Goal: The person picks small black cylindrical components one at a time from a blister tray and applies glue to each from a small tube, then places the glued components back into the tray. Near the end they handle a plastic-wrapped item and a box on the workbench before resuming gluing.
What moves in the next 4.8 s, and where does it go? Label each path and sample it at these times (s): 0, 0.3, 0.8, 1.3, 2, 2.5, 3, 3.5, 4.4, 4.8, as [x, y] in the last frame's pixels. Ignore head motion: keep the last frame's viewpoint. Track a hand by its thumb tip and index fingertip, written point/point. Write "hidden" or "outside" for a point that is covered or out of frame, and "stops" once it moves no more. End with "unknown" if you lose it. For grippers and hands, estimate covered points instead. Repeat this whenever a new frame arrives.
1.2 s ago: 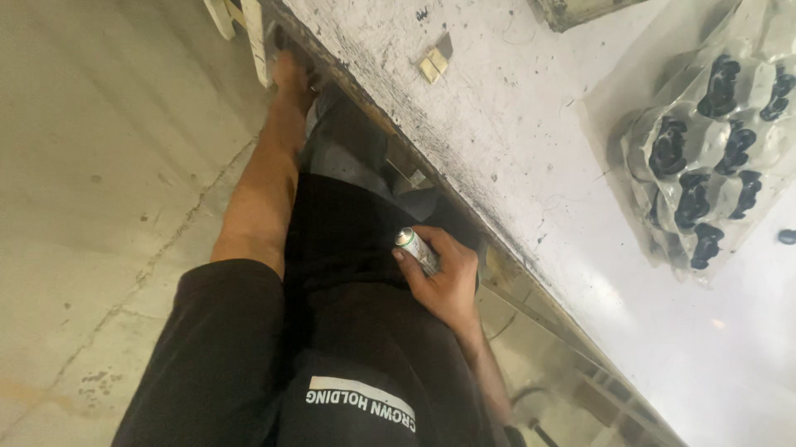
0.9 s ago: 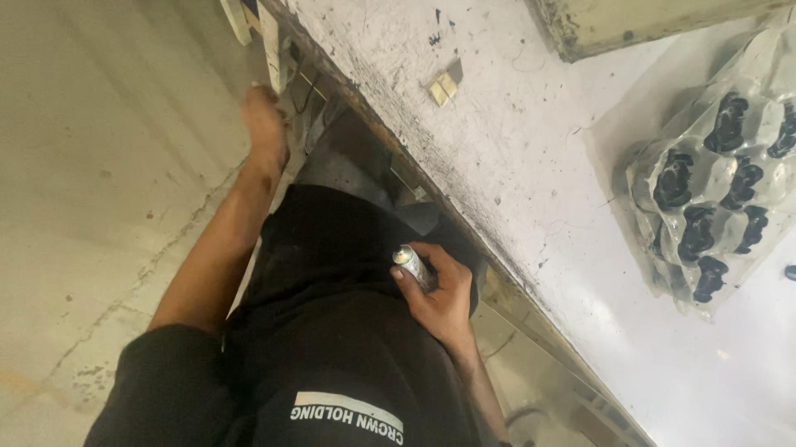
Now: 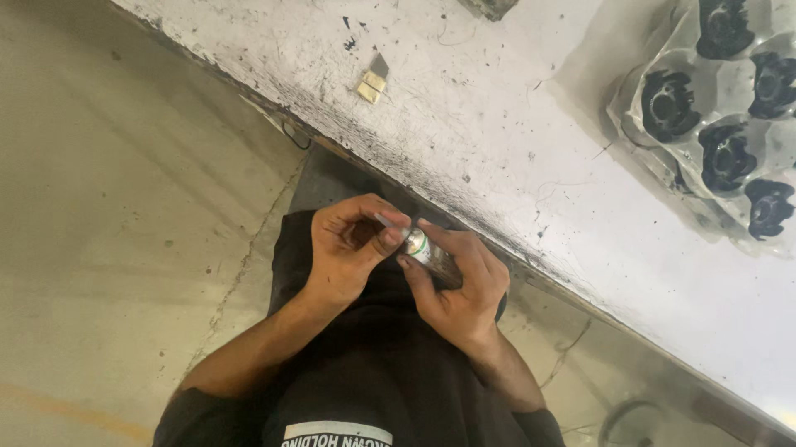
blue and white glue tube: [427, 252] [416, 253] [423, 255] [392, 273] [406, 281] [396, 247] [421, 209] [431, 184] hidden hidden
clear plastic glue nozzle: [389, 225] [392, 232] [388, 221] [369, 226] [368, 231] [352, 224] [378, 200] [398, 148] hidden hidden
left hand: [401, 232]/[400, 219] [392, 233]/[407, 212] [398, 229]/[392, 208] [379, 229]/[351, 184] [378, 231]/[347, 196] [368, 230]/[327, 206] [390, 206]/[366, 171] [410, 147]/[369, 109] [56, 244]/outside outside
right hand: [406, 254]/[429, 229] [401, 257]/[405, 237] [396, 248]/[420, 230] [389, 262]/[385, 240] [406, 244]/[395, 231] [400, 256]/[395, 224] [414, 229]/[417, 198] [424, 205]/[403, 202] outside outside

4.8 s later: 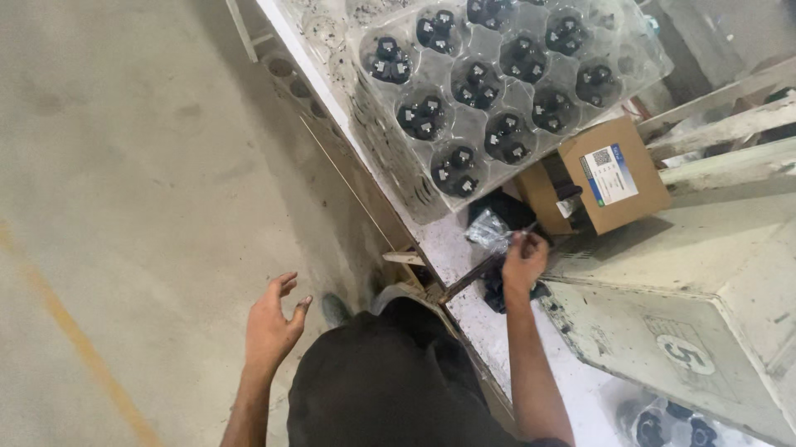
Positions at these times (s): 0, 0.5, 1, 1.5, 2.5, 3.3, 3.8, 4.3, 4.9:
crumpled glue tube with nozzle: [525, 236] [541, 224] [533, 220] [485, 188] [424, 169] [432, 123] [430, 118] [426, 115] [440, 108]
small black cylindrical component: hidden hidden outside outside outside [437, 14] [436, 30] [434, 31] [431, 37]
left hand: [308, 300]/[292, 275] [328, 171]/[327, 149] [361, 44]/[363, 27] [391, 5]/outside outside [408, 69]/[448, 54] [408, 91]/[446, 81] [408, 93]/[445, 84] [405, 99]/[439, 89]
right hand: [516, 226]/[527, 224] [547, 224]/[553, 214] [534, 221]/[543, 225] [482, 183]/[497, 190] [413, 159]/[427, 167] [416, 121]/[435, 108] [412, 119]/[431, 106] [407, 114]/[426, 101] [422, 99]/[441, 102]

